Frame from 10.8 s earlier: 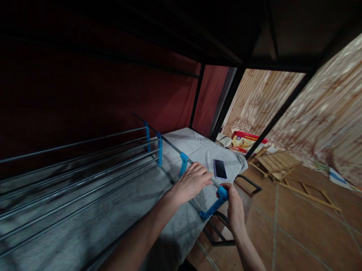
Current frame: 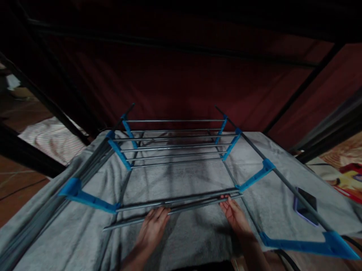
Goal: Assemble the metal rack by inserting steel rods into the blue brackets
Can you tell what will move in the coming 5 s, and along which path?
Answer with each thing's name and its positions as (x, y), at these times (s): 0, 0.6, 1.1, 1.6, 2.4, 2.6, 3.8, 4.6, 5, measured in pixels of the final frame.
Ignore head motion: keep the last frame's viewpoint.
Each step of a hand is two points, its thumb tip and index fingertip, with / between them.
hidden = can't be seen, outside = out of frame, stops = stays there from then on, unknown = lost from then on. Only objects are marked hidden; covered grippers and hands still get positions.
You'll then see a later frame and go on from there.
steel rod: (173, 212) (179, 210) (182, 207) (179, 207) (181, 205) (182, 204) (185, 203) (190, 200) (188, 199)
left hand: (167, 215)/(171, 211) (167, 216)/(176, 209) (169, 212)/(177, 206) (165, 212)/(173, 205) (173, 208)/(177, 203) (173, 207)/(177, 202) (171, 209)/(174, 202) (160, 213)/(171, 209) (159, 212)/(170, 208)

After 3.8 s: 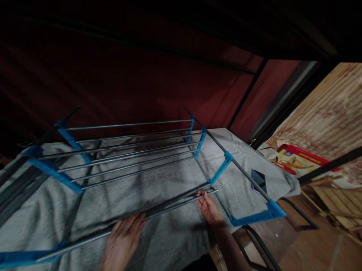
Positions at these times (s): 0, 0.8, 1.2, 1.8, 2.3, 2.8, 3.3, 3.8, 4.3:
steel rod: (158, 214) (163, 209) (160, 209) (160, 208) (160, 206) (163, 199) (163, 193) (162, 190) (163, 188)
left hand: (141, 227)/(146, 217) (126, 236)/(142, 226) (126, 236)/(141, 225) (130, 232)/(143, 222) (128, 232)/(142, 221) (128, 227)/(141, 216) (130, 218)/(144, 209) (136, 214)/(141, 199) (134, 209)/(140, 194)
right hand: (206, 193)/(204, 194) (207, 188)/(207, 192) (203, 186)/(204, 186) (204, 186)/(203, 184) (205, 182)/(205, 183) (210, 173)/(211, 174) (213, 169)/(214, 171) (229, 174)/(234, 167) (226, 170)/(228, 161)

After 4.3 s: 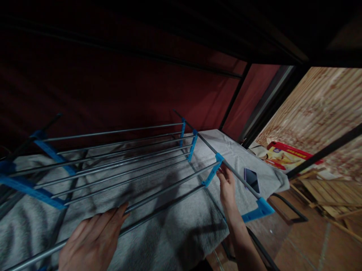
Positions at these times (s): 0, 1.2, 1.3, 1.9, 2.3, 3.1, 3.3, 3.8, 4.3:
steel rod: (154, 196) (141, 205) (140, 205) (139, 207) (135, 209) (135, 203) stops
metal rack with blue brackets: (144, 166) (129, 176) (129, 176) (129, 176) (129, 177) (126, 177) stops
left hand: (122, 223)/(128, 206) (121, 221)/(132, 204) (121, 220)/(131, 205) outside outside outside outside outside outside
right hand: (218, 172)/(220, 163) (195, 202)/(194, 190) (192, 201)/(189, 191) (178, 207)/(167, 202) (146, 217)/(123, 213) (128, 210)/(110, 209) (126, 212)/(110, 212) (125, 212)/(110, 212) (109, 221)/(104, 214)

